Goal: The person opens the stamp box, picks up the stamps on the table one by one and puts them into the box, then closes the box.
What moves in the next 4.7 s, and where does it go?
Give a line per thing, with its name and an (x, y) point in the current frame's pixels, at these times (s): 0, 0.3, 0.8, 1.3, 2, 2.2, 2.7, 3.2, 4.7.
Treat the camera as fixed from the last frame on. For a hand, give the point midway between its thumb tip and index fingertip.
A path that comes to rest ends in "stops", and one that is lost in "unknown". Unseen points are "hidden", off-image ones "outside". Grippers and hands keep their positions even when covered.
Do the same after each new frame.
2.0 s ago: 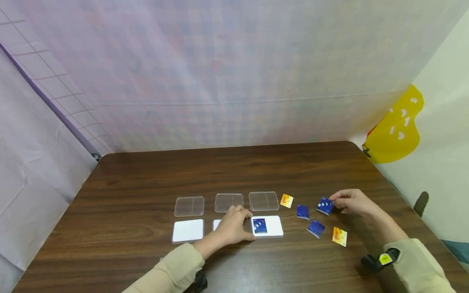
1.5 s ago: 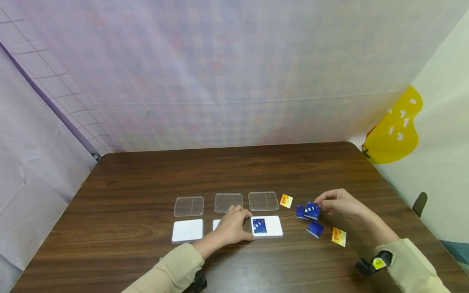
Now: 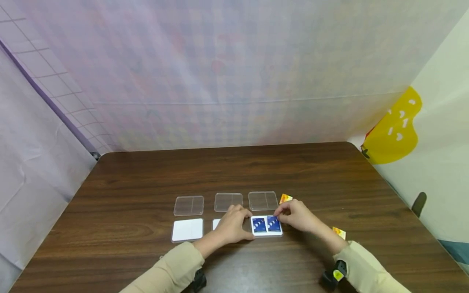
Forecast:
yellow and orange stamp: (340, 234) (340, 234) (340, 234) (340, 234) (340, 234) (340, 234) (338, 236) (338, 236) (329, 232)
left hand: (260, 225) (260, 224) (260, 224) (260, 224) (241, 217) (231, 219) (225, 227) stops
right hand: (282, 215) (282, 215) (282, 216) (281, 215) (303, 203) (314, 205) (339, 230) (344, 234) (336, 223)

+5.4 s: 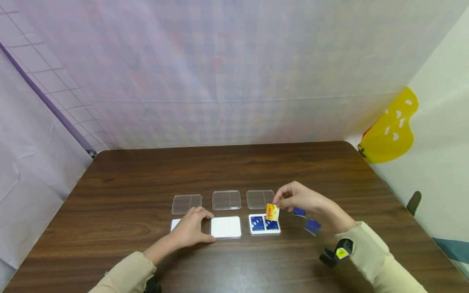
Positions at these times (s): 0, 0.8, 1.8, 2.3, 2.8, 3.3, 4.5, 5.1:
yellow and orange stamp: (273, 212) (230, 220) (218, 226) stops
right hand: (282, 204) (240, 211) (228, 216) (228, 216) (237, 209) (270, 201) (292, 198) (294, 195)

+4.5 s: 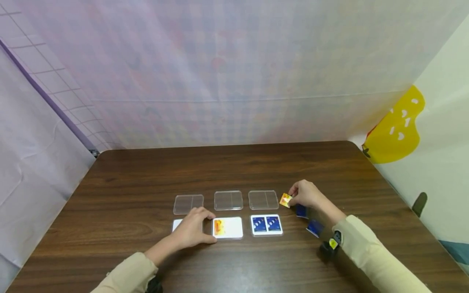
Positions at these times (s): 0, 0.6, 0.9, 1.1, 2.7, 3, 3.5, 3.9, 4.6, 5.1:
yellow and orange stamp: (286, 200) (287, 200) (287, 200) (287, 199) (238, 222) (235, 226) stops
right hand: (295, 199) (296, 195) (297, 194) (297, 193) (250, 214) (245, 217) (245, 218) (244, 218) (263, 206) (303, 200)

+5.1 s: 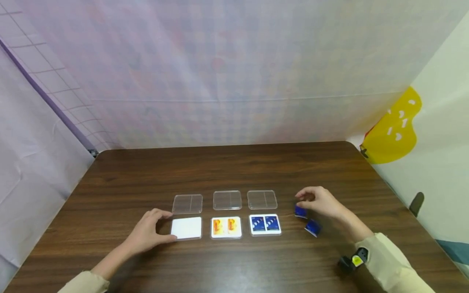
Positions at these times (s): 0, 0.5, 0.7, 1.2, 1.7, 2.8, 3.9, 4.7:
dark blue stamp: (300, 211) (301, 210) (301, 210) (300, 210) (299, 210) (254, 210) (198, 222) (180, 227)
right hand: (302, 200) (307, 208) (306, 209) (307, 204) (308, 202) (264, 203) (209, 214) (193, 219)

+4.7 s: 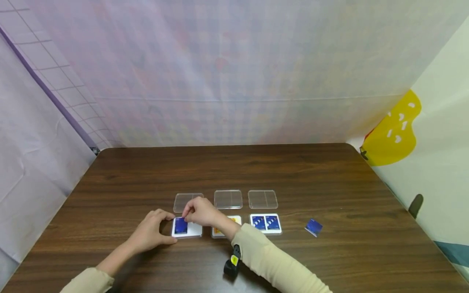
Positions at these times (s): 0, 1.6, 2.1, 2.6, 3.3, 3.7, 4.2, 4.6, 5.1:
right hand: (193, 217) (214, 206) (268, 209) (310, 217) (319, 226) (319, 227) (318, 227) stops

